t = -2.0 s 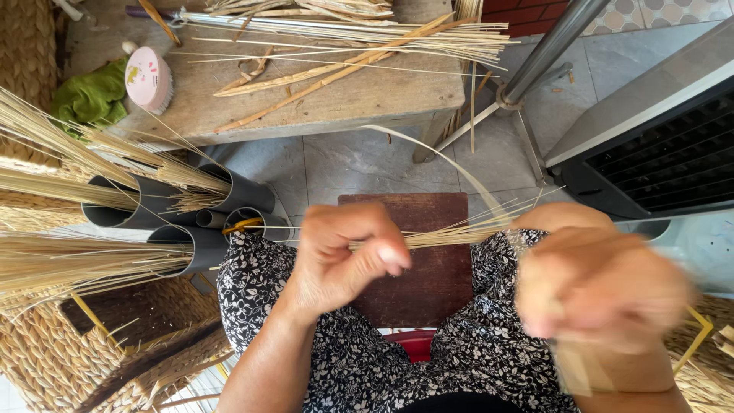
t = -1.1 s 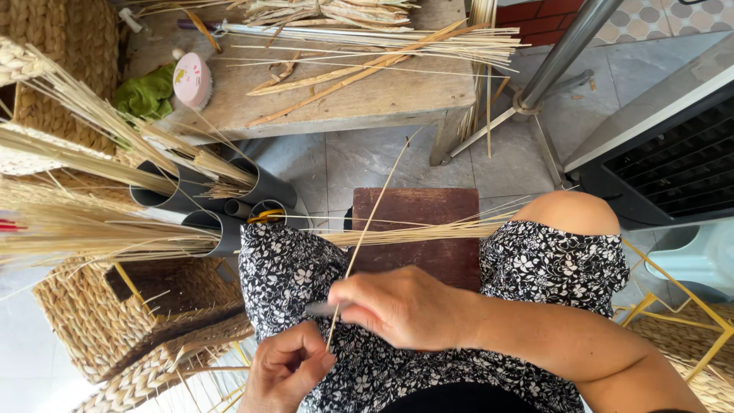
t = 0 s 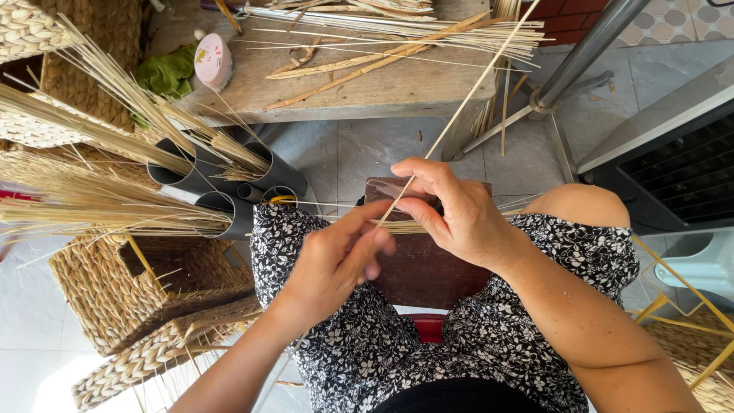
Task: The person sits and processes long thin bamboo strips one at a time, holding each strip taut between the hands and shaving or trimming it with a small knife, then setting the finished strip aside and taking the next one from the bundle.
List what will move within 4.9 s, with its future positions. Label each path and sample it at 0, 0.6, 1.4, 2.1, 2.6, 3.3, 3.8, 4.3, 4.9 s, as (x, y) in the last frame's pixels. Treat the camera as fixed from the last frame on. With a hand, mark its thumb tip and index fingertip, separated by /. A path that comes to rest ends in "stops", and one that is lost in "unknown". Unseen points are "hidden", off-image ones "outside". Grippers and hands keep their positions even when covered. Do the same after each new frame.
small black-handled knife: (407, 193) (513, 117) (489, 163) (518, 152) (613, 144) (625, 149) (587, 156) (561, 157) (486, 175)
long thin bamboo strip: (404, 192) (423, 183) (433, 120) (504, 112) (527, 101) (571, 127) (571, 117) (534, 123) (451, 135)
thin split bamboo strip: hidden hidden hidden (402, 105) (249, 61) (215, 2) (350, 31) hidden hidden
left hand: (379, 239)/(384, 209) (284, 289)/(300, 278) (356, 178)/(373, 173) (383, 124)/(386, 121) (243, 55)/(249, 47) outside (370, 11)/(358, 12) (467, 142)/(480, 137) (403, 154)/(405, 152)
right hand: (402, 204)/(404, 165) (511, 121)/(537, 78) (470, 133)/(455, 114) (504, 110)/(503, 112) (623, 89)/(630, 94) (611, 105)/(615, 113) (563, 118)/(564, 120) (542, 116)/(539, 116) (471, 148)/(464, 121)

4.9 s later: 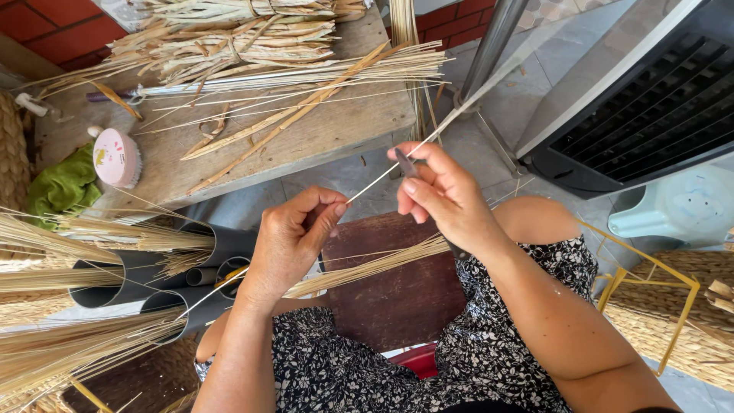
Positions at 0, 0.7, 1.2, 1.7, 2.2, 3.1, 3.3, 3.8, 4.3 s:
small black-handled knife: (429, 204) (501, 165) (513, 168) (431, 201) (521, 153) (462, 182) (505, 161) (475, 177) (420, 222)
long thin bamboo strip: (384, 174) (391, 171) (345, 158) (395, 160) (361, 179) (380, 168) (366, 170) (102, 156) (349, 172)
left hand: (343, 205)/(344, 201) (311, 225)/(319, 220) (307, 201)/(314, 195) (335, 209)/(337, 208) (299, 221)/(304, 215) (323, 207)/(325, 202) (305, 206)/(308, 201) (152, 181)/(161, 175) (328, 178)/(332, 172)
right hand: (406, 183)/(392, 156) (492, 125)/(485, 105) (518, 124)/(509, 93) (415, 172)/(401, 150) (528, 107)/(520, 87) (451, 142)/(438, 123) (508, 114)/(500, 94) (473, 140)/(458, 123) (396, 196)/(382, 157)

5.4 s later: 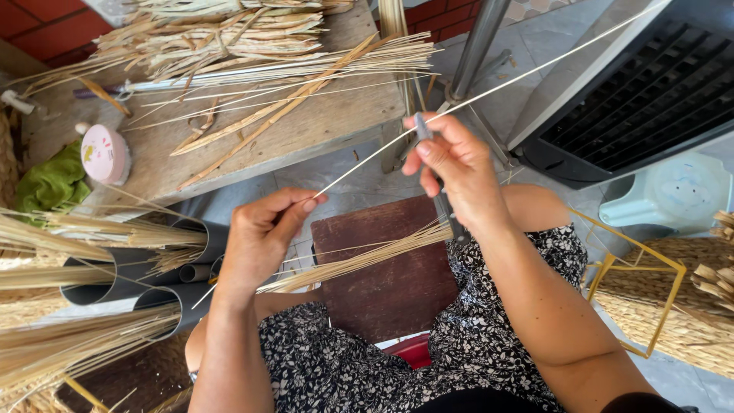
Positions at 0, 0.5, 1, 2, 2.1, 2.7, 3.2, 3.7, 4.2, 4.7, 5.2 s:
small black-handled knife: (439, 178) (535, 136) (478, 165) (479, 155) (498, 148) (483, 161) (473, 160) (526, 131) (407, 202) (503, 144) (522, 139)
long thin bamboo strip: (407, 133) (359, 154) (338, 143) (350, 168) (341, 171) (326, 168) (324, 180) (318, 172) (341, 180) (324, 183) (332, 174)
left hand: (313, 204)/(321, 199) (255, 214)/(262, 205) (263, 209)/(270, 201) (290, 216)/(299, 207) (283, 216)/(291, 208) (279, 211)/(286, 204) (282, 215)/(290, 207) (277, 212)/(283, 203) (302, 212)/(309, 205) (286, 216)/(292, 207) (279, 214)/(285, 206)
right hand: (421, 142)/(408, 126) (540, 87)/(542, 63) (472, 123)/(467, 89) (475, 110)/(467, 90) (499, 101)/(495, 79) (477, 121)/(500, 61) (457, 122)/(460, 83) (536, 86)/(547, 60) (386, 170)/(378, 138) (506, 92)/(505, 72) (533, 87)/(537, 66)

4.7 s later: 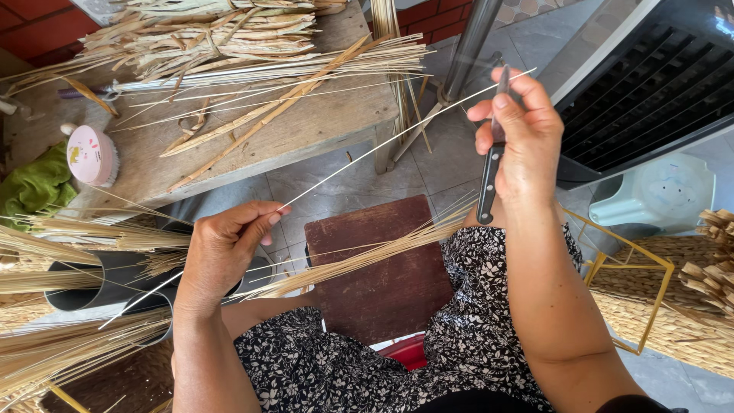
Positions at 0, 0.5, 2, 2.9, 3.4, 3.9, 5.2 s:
small black-handled knife: (495, 145) (514, 140) (568, 121) (437, 101) (447, 114) (459, 129) (365, 200)
long thin bamboo strip: (318, 185) (326, 175) (458, 99) (351, 82) hidden hidden (262, 113)
long thin bamboo strip: hidden hidden hidden hidden (328, 249) (286, 238) (346, 98)
left hand: (280, 218)/(286, 208) (273, 216)/(278, 207) (271, 189)/(262, 174) (333, 175)/(332, 175) (353, 230)/(352, 228) (323, 227)/(324, 223) (312, 173)/(305, 169)
right hand: (498, 94)/(497, 74) (524, 89)/(528, 68) (588, 66)/(584, 61) (416, 27)/(414, 35) unknown

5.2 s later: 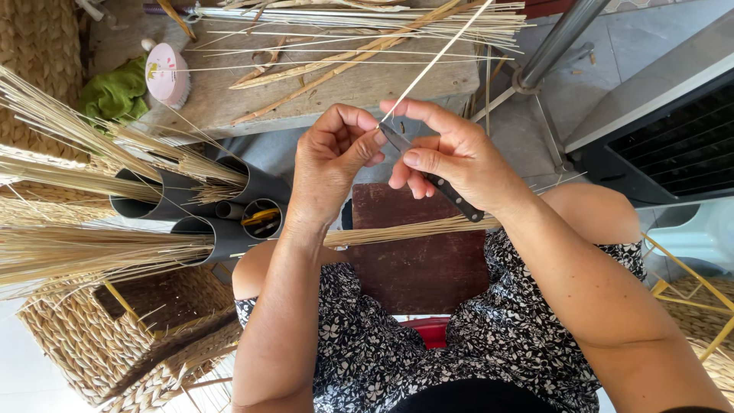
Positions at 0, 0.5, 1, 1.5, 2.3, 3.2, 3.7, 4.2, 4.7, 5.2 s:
small black-handled knife: (429, 172) (466, 152) (667, 93) (696, 85) (501, 146) (540, 108) (447, 170) (452, 171) (486, 152) (603, 101)
long thin bamboo strip: (436, 60) (424, 55) (502, 50) (426, 68) (386, 72) (455, 96) (473, 87) (476, 65) (448, 54) (404, 69)
left hand: (380, 133)/(373, 128) (366, 130)/(356, 127) (330, 131)/(322, 131) (254, 139)/(244, 137) (337, 132)/(339, 131) (342, 161)/(347, 159) (390, 148)/(393, 143) (384, 136)/(386, 138) (342, 120)/(344, 126) (253, 126)/(254, 133)
right hand: (407, 154)/(387, 104) (461, 124)/(441, 87) (720, 21)/outside outside (477, 119)/(466, 74) (541, 68)/(533, 33) (423, 147)/(406, 128) (428, 146)/(412, 122) (460, 121)/(445, 98) (592, 56)/(590, 30)

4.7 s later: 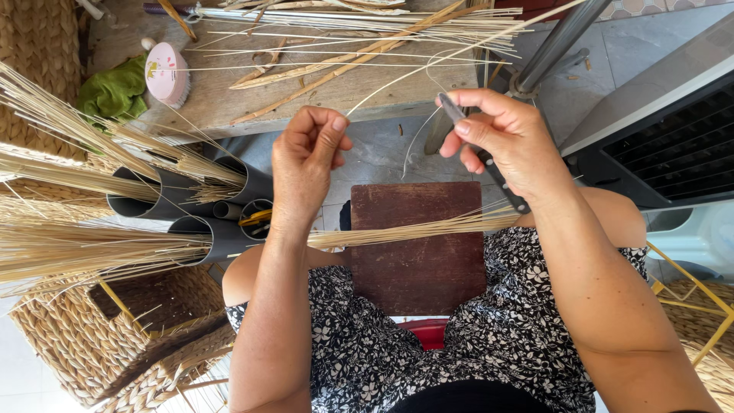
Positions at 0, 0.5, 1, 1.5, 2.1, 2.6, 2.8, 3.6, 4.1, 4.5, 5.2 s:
small black-handled knife: (484, 154) (599, 105) (670, 102) (614, 115) (455, 169) (459, 164) (514, 141) (651, 113) (656, 85) (664, 85) (547, 124)
long thin bamboo strip: (447, 57) (404, 71) (189, 60) (231, 39) (481, 100) (449, 111) (439, 116) (281, 94) (342, 49) (352, 56) (378, 55)
left hand: (342, 121)/(344, 127) (253, 125)/(254, 132) (153, 139)/(158, 147) (205, 133)/(206, 134) (351, 170)/(353, 172) (371, 164)/(377, 160) (343, 174)/(350, 170) (239, 161)/(247, 156) (271, 149)/(279, 145) (287, 147)/(295, 143) (303, 146)/(310, 142)
right hand: (458, 123)/(444, 100) (588, 61)/(586, 36) (695, 51)/(706, 25) (602, 92)/(596, 77) (434, 145)/(417, 117) (445, 136)/(430, 115) (504, 105)/(493, 79) (683, 61)/(696, 33) (678, 36)/outside (682, 42)/outside (542, 120)/(544, 87)

